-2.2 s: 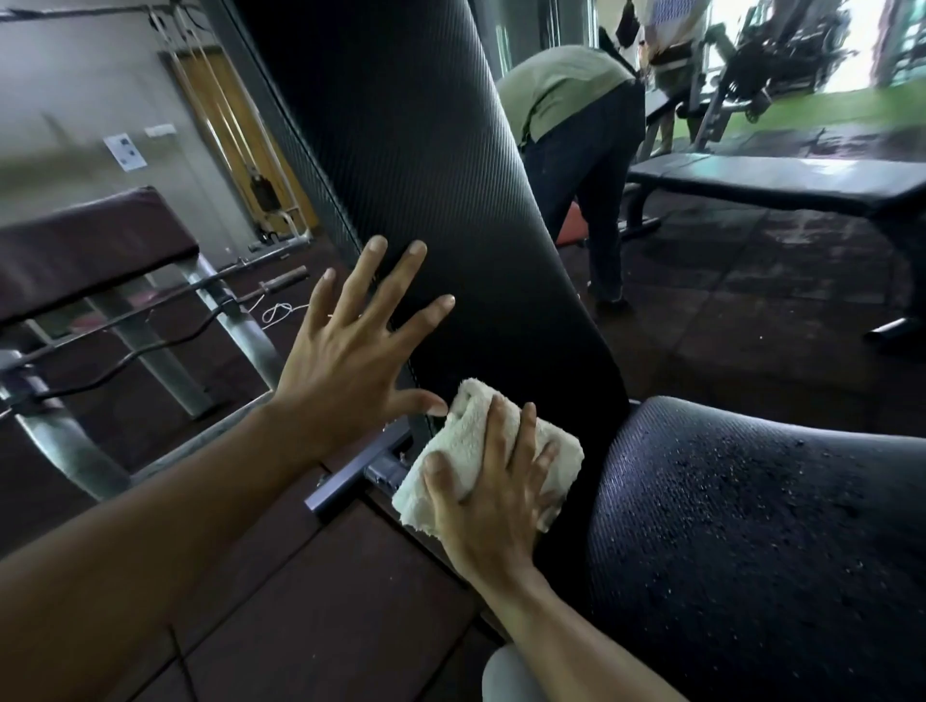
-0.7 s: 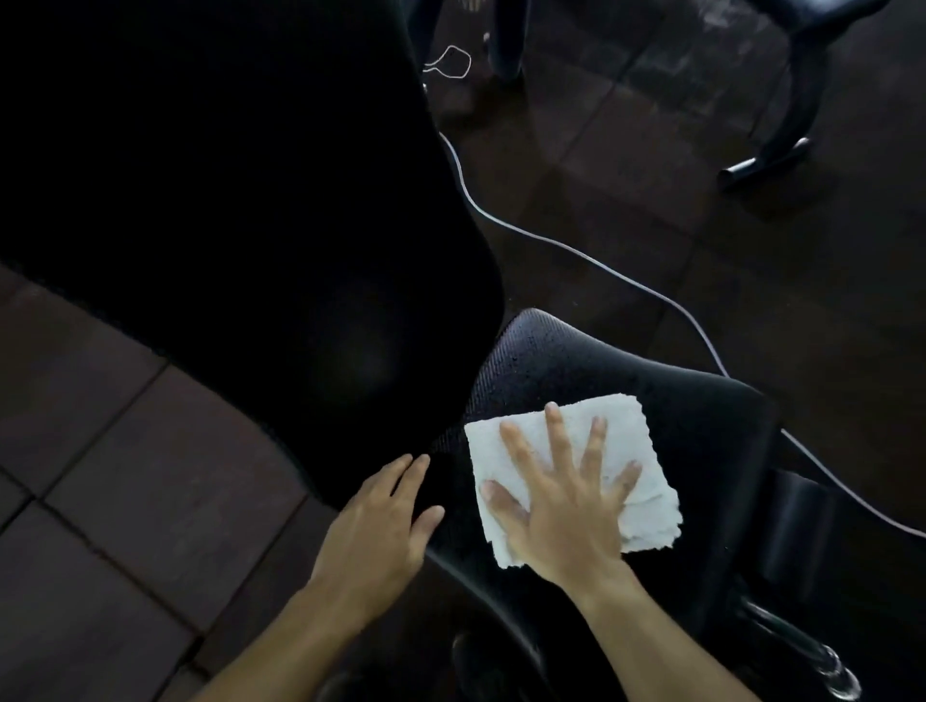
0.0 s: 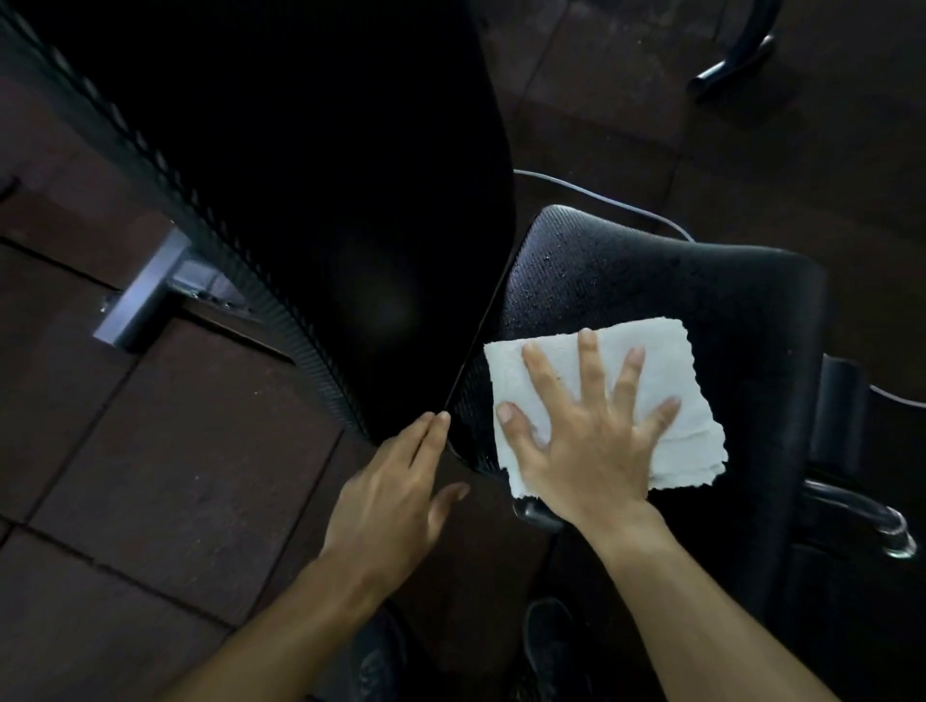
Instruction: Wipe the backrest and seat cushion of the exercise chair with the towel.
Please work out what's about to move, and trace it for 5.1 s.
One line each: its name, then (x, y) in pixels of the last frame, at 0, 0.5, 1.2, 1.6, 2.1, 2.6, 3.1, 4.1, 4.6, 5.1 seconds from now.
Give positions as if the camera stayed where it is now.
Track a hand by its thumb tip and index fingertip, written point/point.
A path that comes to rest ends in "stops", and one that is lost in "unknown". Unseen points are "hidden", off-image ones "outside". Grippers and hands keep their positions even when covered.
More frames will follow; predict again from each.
white folded towel: (605, 407) (553, 418) (551, 375) (550, 389) (575, 307) (600, 275) (605, 279) (595, 346) (641, 307) (673, 390)
left hand: (457, 501)/(437, 421) (431, 473)/(426, 401) (623, 370)/(580, 303) (620, 379)/(566, 316) (651, 300)/(597, 246) (675, 275)/(632, 218) (676, 295)/(634, 235) (666, 366)/(616, 302) (711, 338)/(679, 272) (528, 385)/(514, 329)
right hand: (502, 411)/(526, 354) (452, 459)/(463, 391) (661, 381)/(679, 314) (649, 409)/(649, 353) (694, 419)/(704, 349) (675, 414)/(677, 373) (682, 419)/(690, 359) (687, 420)/(708, 348) (767, 399)/(781, 341) (582, 394)/(596, 350)

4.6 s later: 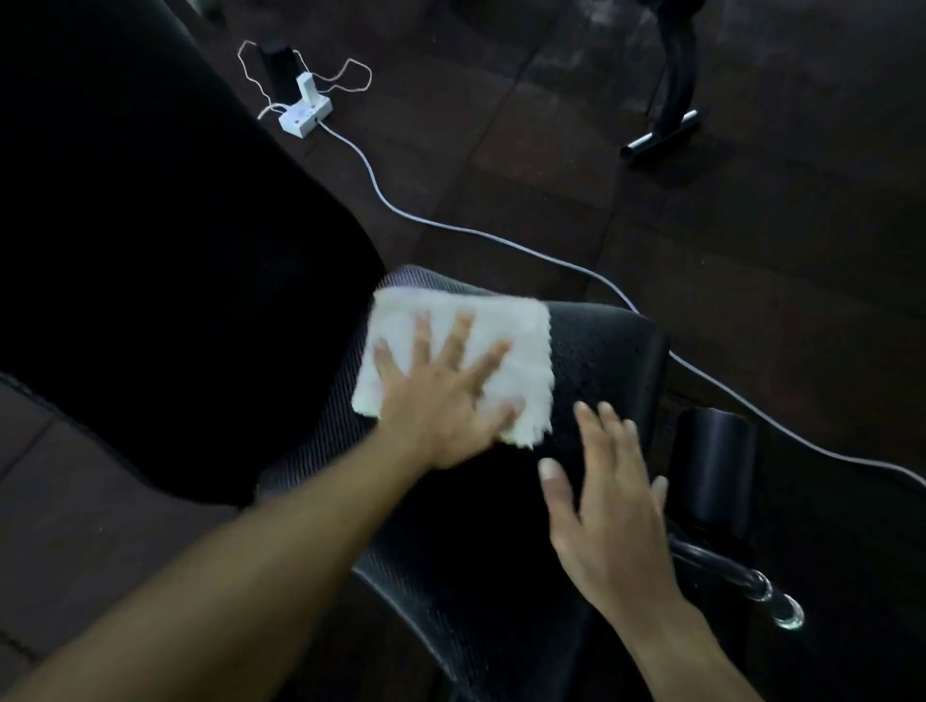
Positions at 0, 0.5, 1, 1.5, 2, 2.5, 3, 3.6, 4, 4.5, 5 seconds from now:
white folded towel: (457, 363) (481, 446) (501, 374) (539, 358) (541, 326) (579, 340) (597, 347) (571, 450) (559, 474) (546, 507) (506, 569)
left hand: (517, 394)/(499, 331) (333, 440)/(330, 384) (352, 434)/(338, 396) (421, 401)/(409, 354) (431, 390)/(414, 338) (431, 390)/(415, 341) (436, 396)/(422, 332) (434, 393)/(418, 331) (431, 398)/(416, 332) (427, 405)/(413, 335) (367, 492)/(375, 418)
right hand: (544, 456)/(575, 399) (385, 449)/(421, 404) (420, 366)/(439, 311) (462, 360)/(497, 305) (464, 335)/(494, 284) (504, 335)/(549, 290) (530, 336)/(573, 299) (500, 460)/(551, 380) (484, 464)/(533, 395) (470, 497)/(522, 427) (411, 565)/(455, 478)

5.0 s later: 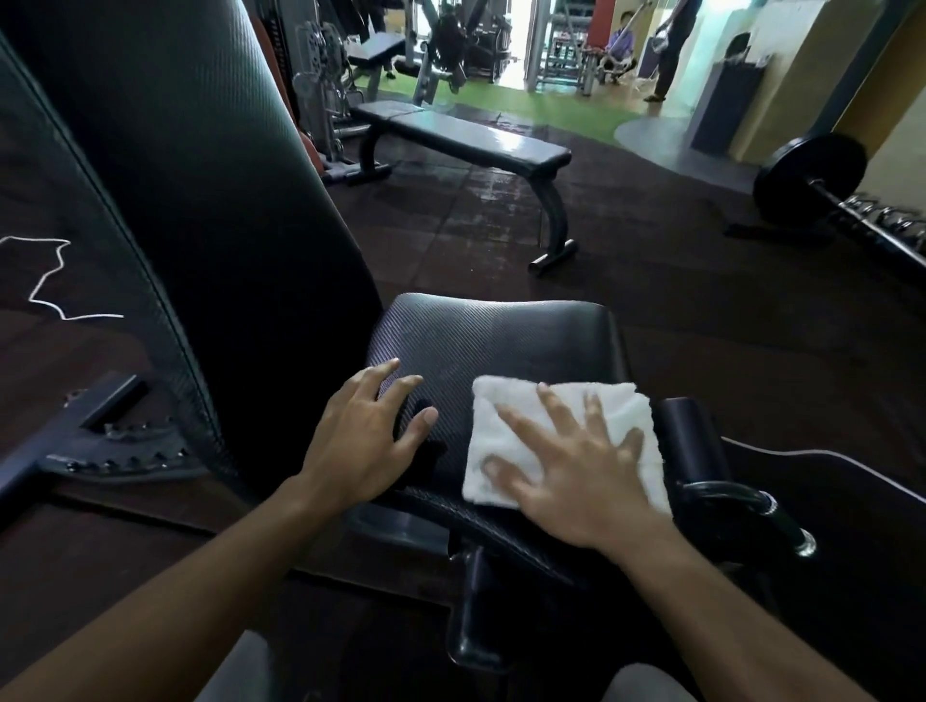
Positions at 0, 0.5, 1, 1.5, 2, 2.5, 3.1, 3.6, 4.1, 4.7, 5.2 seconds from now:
white folded towel: (566, 446) (567, 511) (577, 519) (585, 518) (580, 442) (574, 395) (561, 350) (546, 355) stops
right hand: (484, 462)/(500, 395) (485, 563)/(490, 472) (506, 553)/(515, 462) (512, 548)/(525, 458) (522, 449)/(538, 386) (504, 401)/(515, 348) (498, 349)/(506, 307) (496, 337)/(498, 315) (486, 373)/(494, 335) (495, 359)/(505, 338) (483, 338)/(483, 326)

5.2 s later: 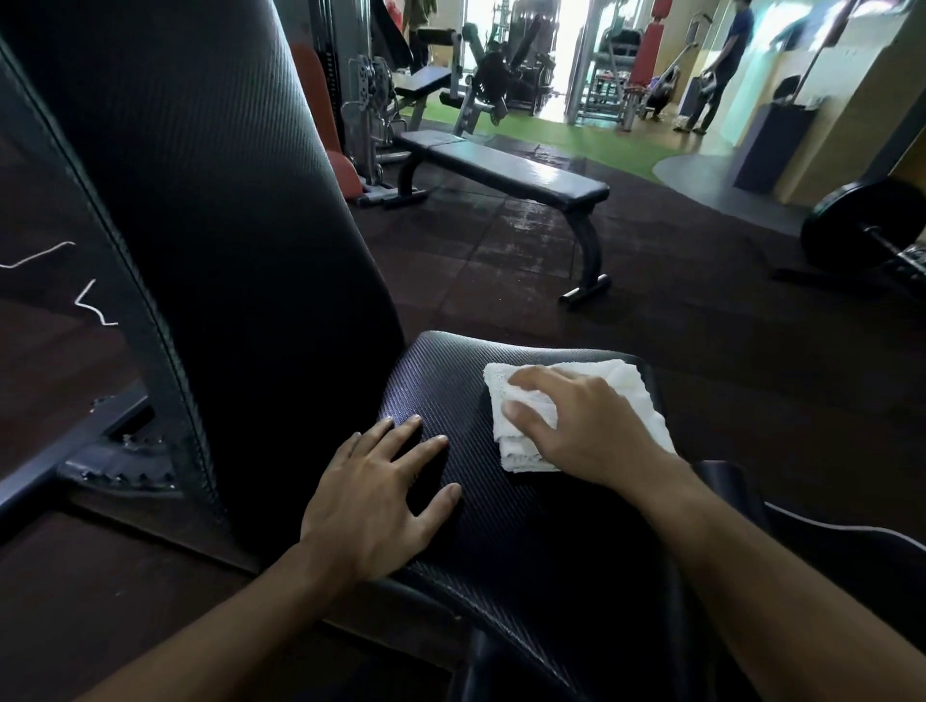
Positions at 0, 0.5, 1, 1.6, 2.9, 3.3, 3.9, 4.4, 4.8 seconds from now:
white folded towel: (576, 417) (579, 417) (565, 407) (567, 419) (470, 367) (469, 373) (506, 506) (540, 518) (540, 515)
left hand: (457, 485)/(444, 429) (458, 486)/(443, 436) (458, 486)/(443, 436) (457, 483)/(442, 436) (460, 482)/(444, 424) (451, 489)/(438, 441) (384, 460)/(383, 437) (412, 479)/(410, 449) (387, 476)/(388, 447)
right hand: (508, 398)/(508, 379) (500, 396)/(526, 357) (490, 407)/(506, 361) (509, 417)/(536, 364) (401, 374)/(412, 337) (403, 385)/(412, 349) (435, 542)/(442, 453) (469, 531)/(486, 434) (448, 539)/(460, 445)

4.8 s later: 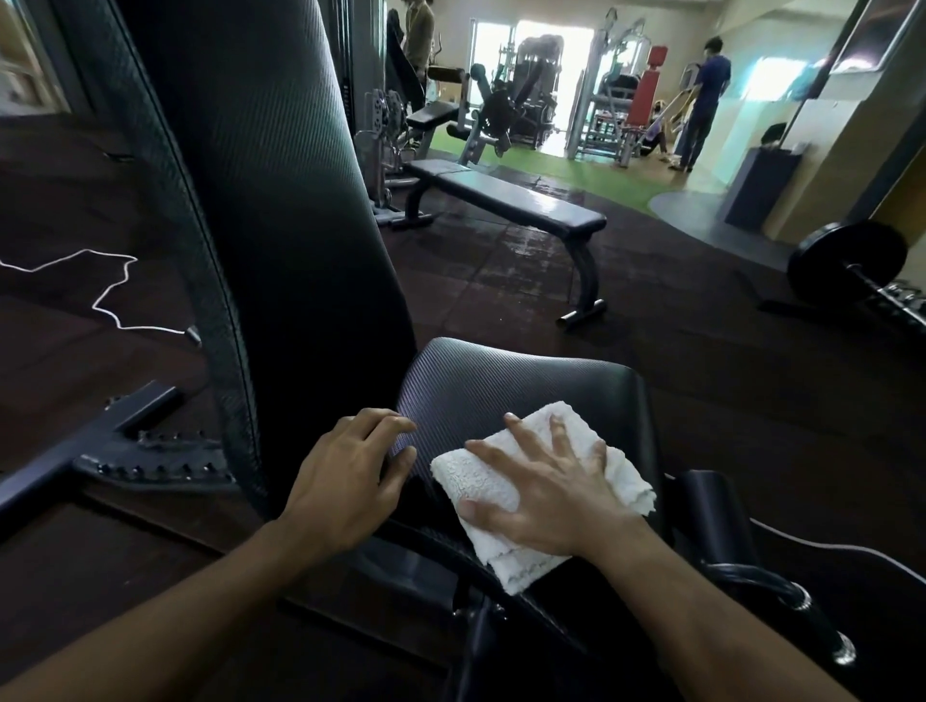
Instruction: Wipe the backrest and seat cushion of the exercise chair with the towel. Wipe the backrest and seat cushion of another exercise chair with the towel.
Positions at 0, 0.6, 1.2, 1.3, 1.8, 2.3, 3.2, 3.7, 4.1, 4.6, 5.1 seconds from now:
white folded towel: (541, 492) (554, 504) (556, 476) (578, 436) outside hidden hidden hidden hidden hidden hidden
left hand: (409, 453)/(409, 430) (410, 452)/(410, 423) (409, 426)/(414, 390) (424, 375)/(431, 335) outside unknown
right hand: (461, 508)/(472, 432) (474, 492)/(489, 452) (542, 532)/(558, 457) (566, 497)/(582, 414) outside unknown

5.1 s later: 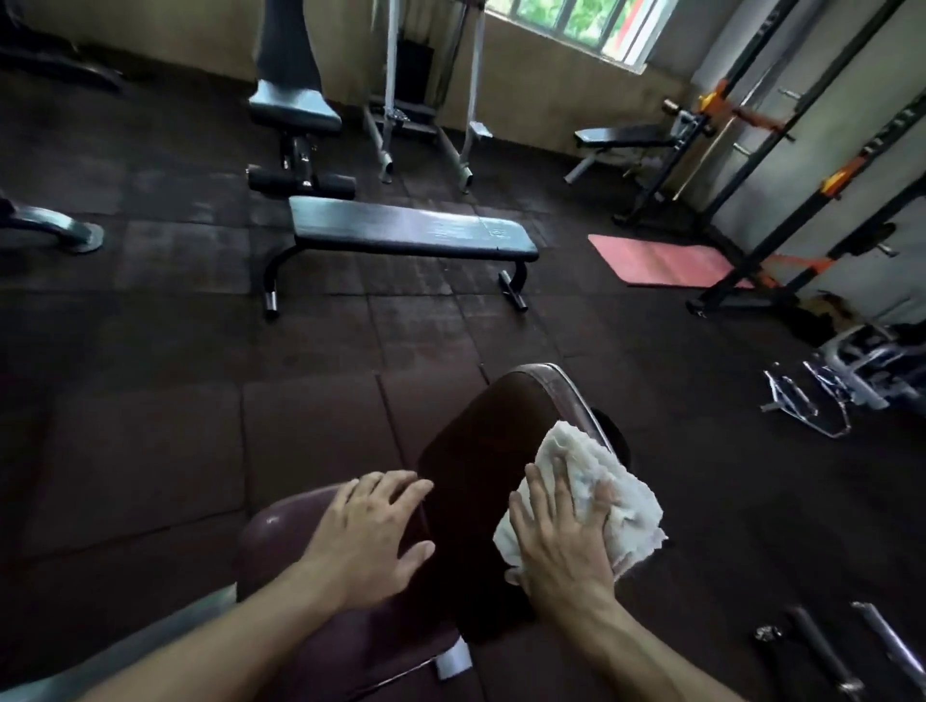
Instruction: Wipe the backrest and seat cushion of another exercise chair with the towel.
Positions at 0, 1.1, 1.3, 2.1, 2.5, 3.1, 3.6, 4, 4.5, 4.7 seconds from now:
white folded towel: (580, 504) (549, 550) (543, 544) (527, 523) (523, 522) (517, 494) (519, 487) (512, 495) (516, 482) (505, 503)
left hand: (431, 544)/(426, 484) (461, 593)/(469, 520) (465, 588)/(472, 520) (411, 558)/(408, 501) stops
right hand: (502, 553)/(512, 477) (485, 540)/(519, 496) (480, 529)/(515, 483) (464, 520)/(505, 476) (464, 519)/(491, 480) (461, 486)/(486, 442) (460, 481)/(490, 436) (447, 474)/(475, 431) (450, 466)/(479, 422) (446, 497)/(470, 453)

